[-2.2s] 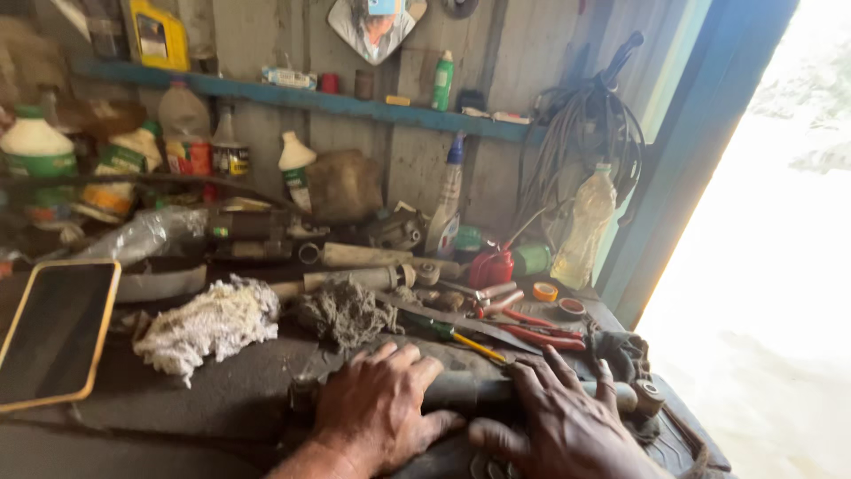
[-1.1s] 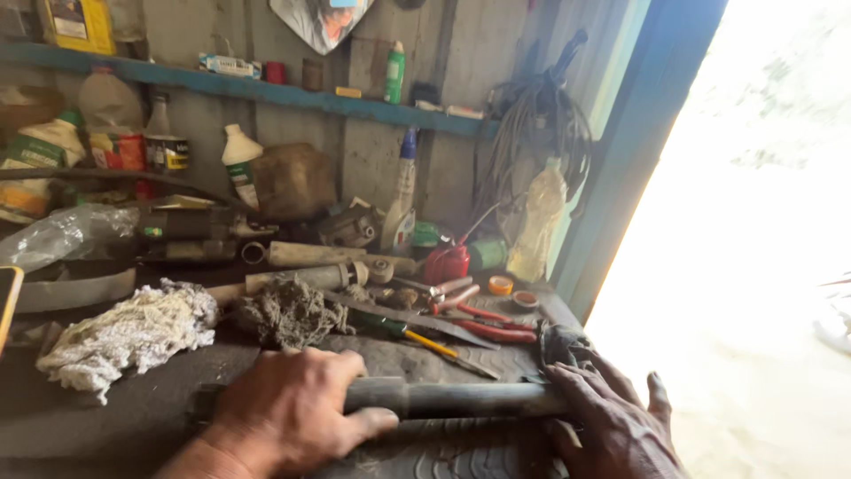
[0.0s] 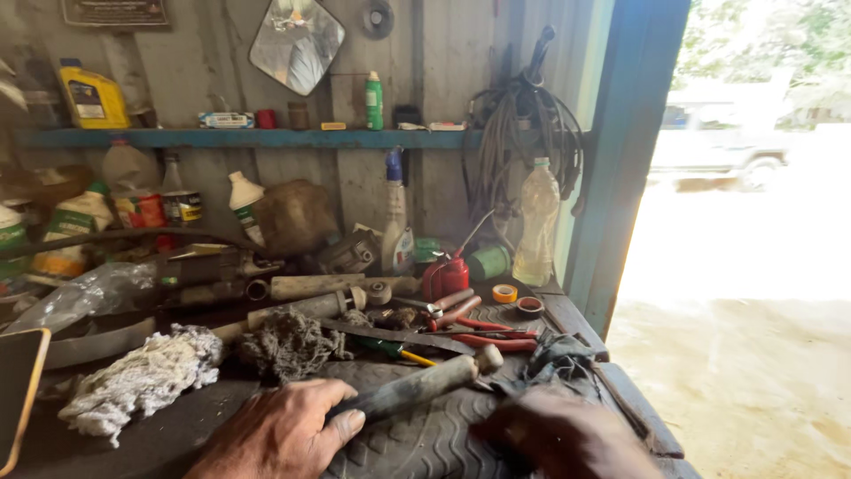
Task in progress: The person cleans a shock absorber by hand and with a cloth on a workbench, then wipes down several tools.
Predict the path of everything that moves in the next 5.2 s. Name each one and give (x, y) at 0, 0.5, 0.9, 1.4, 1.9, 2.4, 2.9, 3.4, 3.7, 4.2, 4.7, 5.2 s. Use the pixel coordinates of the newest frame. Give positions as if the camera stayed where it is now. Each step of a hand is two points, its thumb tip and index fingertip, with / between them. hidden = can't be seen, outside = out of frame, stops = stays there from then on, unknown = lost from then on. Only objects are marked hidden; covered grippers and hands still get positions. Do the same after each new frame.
grey-black shock absorber: (299, 423) (290, 435) (274, 443) (269, 442) (271, 434) (279, 443) (277, 441) (279, 438) (276, 429) (276, 427) (278, 425) (275, 444)
dark crumpled cloth: (558, 362) (576, 341) (560, 364) stops
left hand: (365, 410)/(351, 410) (353, 425)/(343, 416) (359, 440)/(343, 419) (367, 437)/(356, 408) (360, 436)/(354, 407) (361, 450)/(358, 403) (354, 453)/(357, 410) (350, 435)/(340, 412) (361, 425)/(353, 407) (354, 440)/(349, 395) stops
right hand: (516, 434)/(488, 427) (573, 364)/(559, 347) (506, 402)/(488, 363) (440, 440)/(437, 369) (436, 446)/(439, 369) (422, 474)/(411, 385) (417, 472)/(394, 393) outside/(372, 417) (444, 478)/(449, 365) (433, 475)/(437, 367) outside/(427, 364) (418, 451)/(394, 385)

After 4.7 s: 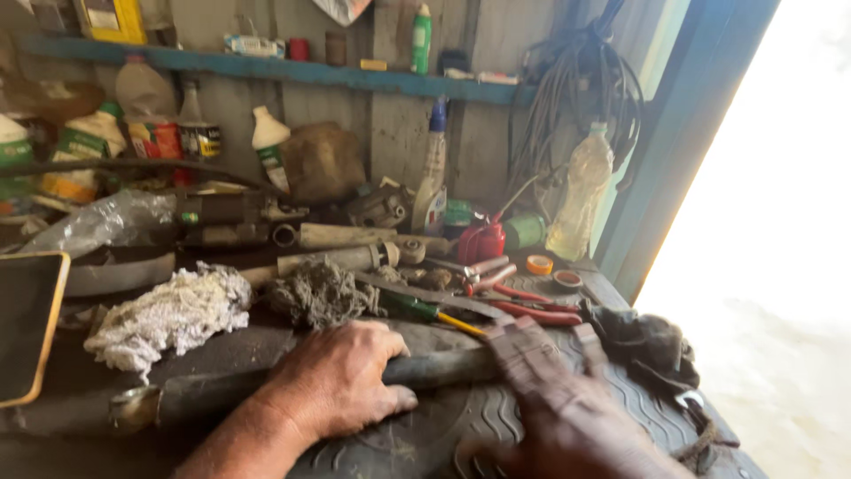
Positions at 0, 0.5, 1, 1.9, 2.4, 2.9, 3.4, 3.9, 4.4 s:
grey-black shock absorber: (332, 381) (329, 399) (334, 398) (324, 399) (332, 397) (319, 398) (324, 387) (325, 390) (329, 383)
left hand: (411, 405)/(402, 361) (417, 408)/(397, 385) (420, 404)/(398, 372) (415, 409)/(390, 381) (398, 403)/(394, 380) (410, 403)/(390, 377) (411, 379)/(402, 355) (410, 406)/(402, 364) (480, 396)/(461, 349)
right hand: (469, 451)/(489, 333) (469, 420)/(461, 351) (455, 445)/(441, 362) (450, 454)/(443, 361) (455, 447)/(433, 368) (478, 424)/(443, 366) (452, 458)/(452, 355) (584, 344)/(563, 341) (587, 342)/(565, 323)

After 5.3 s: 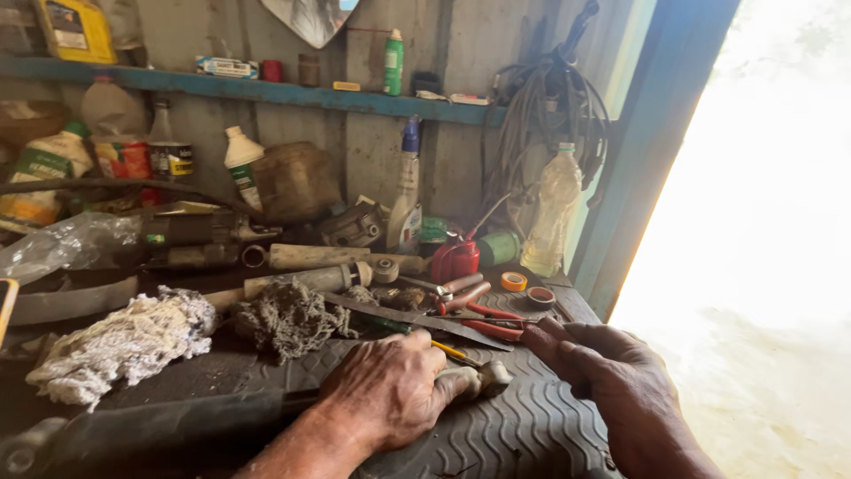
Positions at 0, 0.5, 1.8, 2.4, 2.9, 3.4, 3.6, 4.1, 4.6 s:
small brown sandpaper piece: (543, 343) (488, 369) (505, 372) (525, 355) (510, 352) (494, 349) (487, 348) (536, 340) (484, 368)
left hand: (468, 386)/(432, 382) (465, 403)/(436, 383) (465, 410)/(436, 384) (457, 417)/(437, 389) (453, 412)/(436, 388) (451, 405)/(427, 370) (436, 387)/(426, 365) (467, 399)/(436, 386) (452, 418)/(429, 379)
right hand: (556, 343)/(554, 340) (518, 382)/(490, 373) (524, 371)/(516, 358) (530, 359)/(533, 353) (492, 377)/(500, 376) (497, 389)/(497, 386) (489, 356)/(485, 344) (540, 349)/(532, 352) (484, 376)/(495, 379)

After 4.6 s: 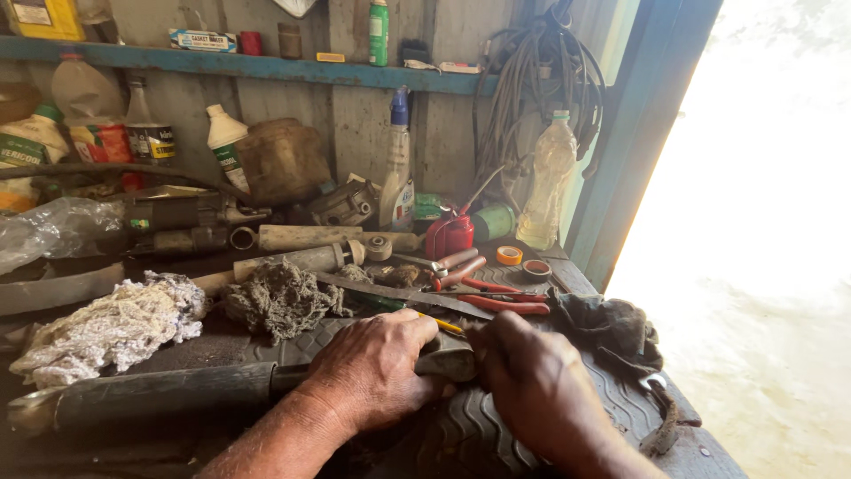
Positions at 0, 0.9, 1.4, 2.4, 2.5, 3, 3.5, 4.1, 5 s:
small brown sandpaper piece: (479, 338) (501, 319) (496, 335) (488, 320) (476, 325) (487, 329) (493, 327) (490, 331) hidden
left hand: (448, 387)/(424, 351) (448, 396)/(424, 361) (444, 389)/(428, 357) (447, 384)/(440, 355) (446, 385)/(441, 358) (456, 388)/(450, 359) (446, 393)/(446, 362) (442, 399)/(449, 360) (442, 391)/(443, 348)
right hand: (478, 346)/(490, 349) (504, 337)/(494, 323) (499, 343)/(496, 345) (486, 329)/(486, 322) (483, 338)/(481, 326) (490, 336)/(487, 324) (491, 345)/(489, 334) (493, 351)/(490, 333) (484, 376)/(486, 366)

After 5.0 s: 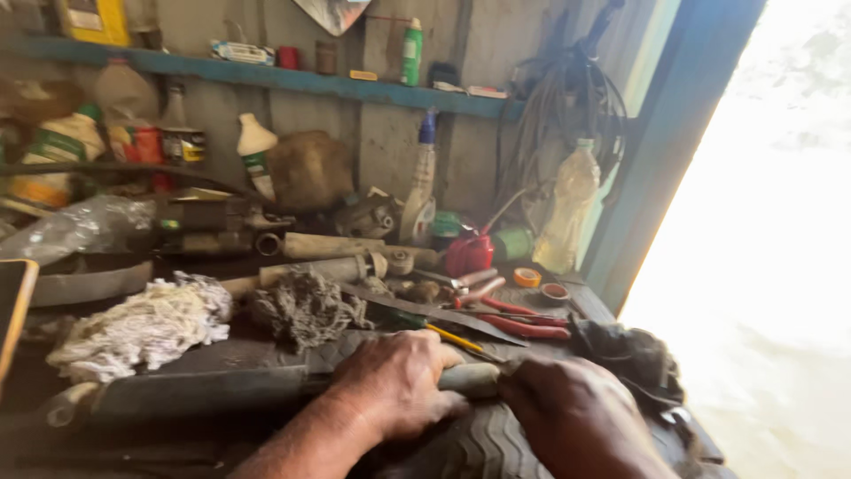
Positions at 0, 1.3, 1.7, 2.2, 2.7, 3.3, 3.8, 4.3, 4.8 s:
small brown sandpaper piece: hidden (517, 360) (522, 374) (521, 376) (525, 367) (535, 363) hidden hidden hidden
right hand: (508, 392)/(510, 382) (552, 389)/(513, 351) (543, 385)/(527, 364) (533, 380)/(529, 371) (543, 375)/(535, 362) (542, 367)/(542, 367) (534, 378)/(511, 349) (529, 392)/(494, 364) (542, 389)/(495, 364)

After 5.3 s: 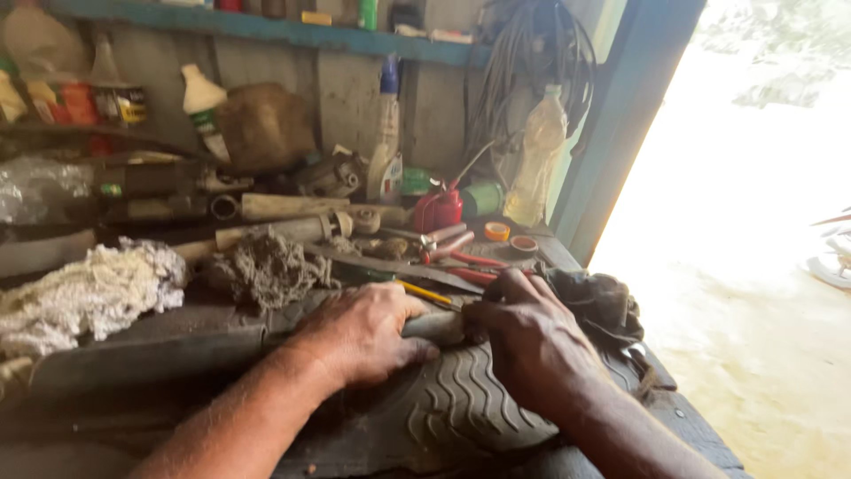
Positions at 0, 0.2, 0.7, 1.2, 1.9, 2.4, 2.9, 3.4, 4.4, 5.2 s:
small brown sandpaper piece: hidden hidden hidden hidden (482, 314) (489, 315) (509, 317) (507, 314) hidden hidden
right hand: (508, 334)/(469, 321) (503, 335)/(459, 321) (508, 330)/(465, 314) (508, 316)/(479, 307) (506, 319)/(492, 312) (512, 316)/(500, 306) (529, 318)/(509, 316) (503, 321)/(502, 319) (488, 334)/(476, 327) (476, 323)/(481, 318)

